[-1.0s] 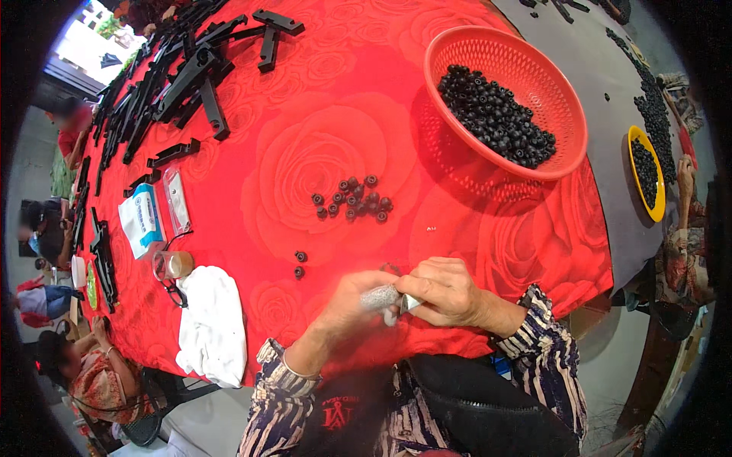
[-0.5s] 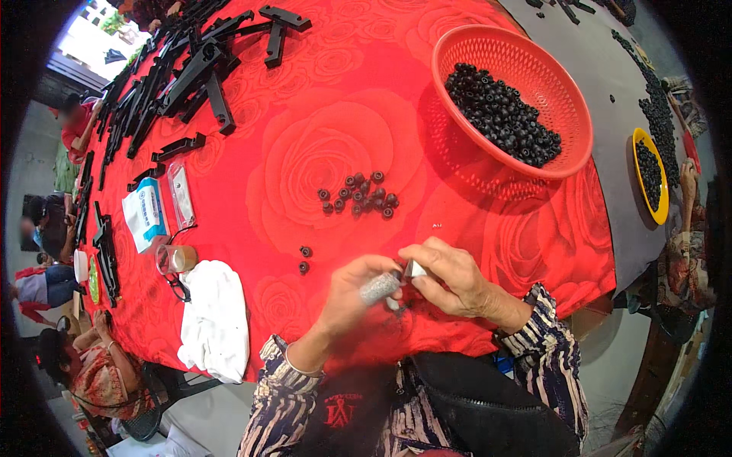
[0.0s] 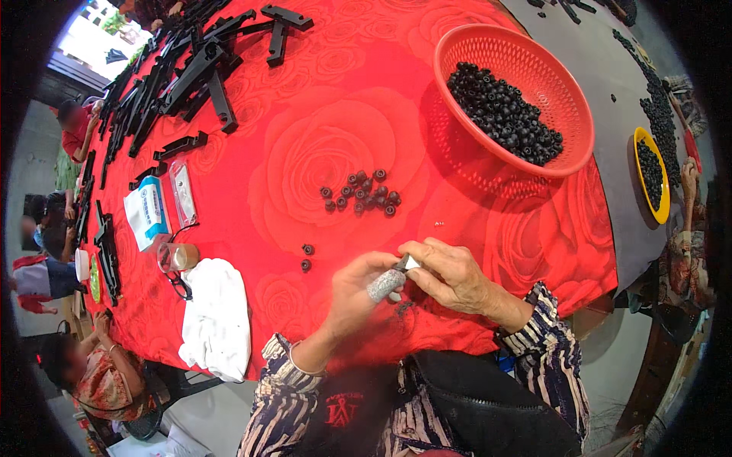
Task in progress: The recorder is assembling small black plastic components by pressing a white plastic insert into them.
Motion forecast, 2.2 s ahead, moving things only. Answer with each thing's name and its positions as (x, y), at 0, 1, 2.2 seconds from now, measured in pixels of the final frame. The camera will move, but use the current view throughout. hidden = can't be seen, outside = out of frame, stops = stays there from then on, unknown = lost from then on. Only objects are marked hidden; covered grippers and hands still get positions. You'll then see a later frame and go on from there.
small white pointed piece: (411, 263) (410, 264) (411, 280)

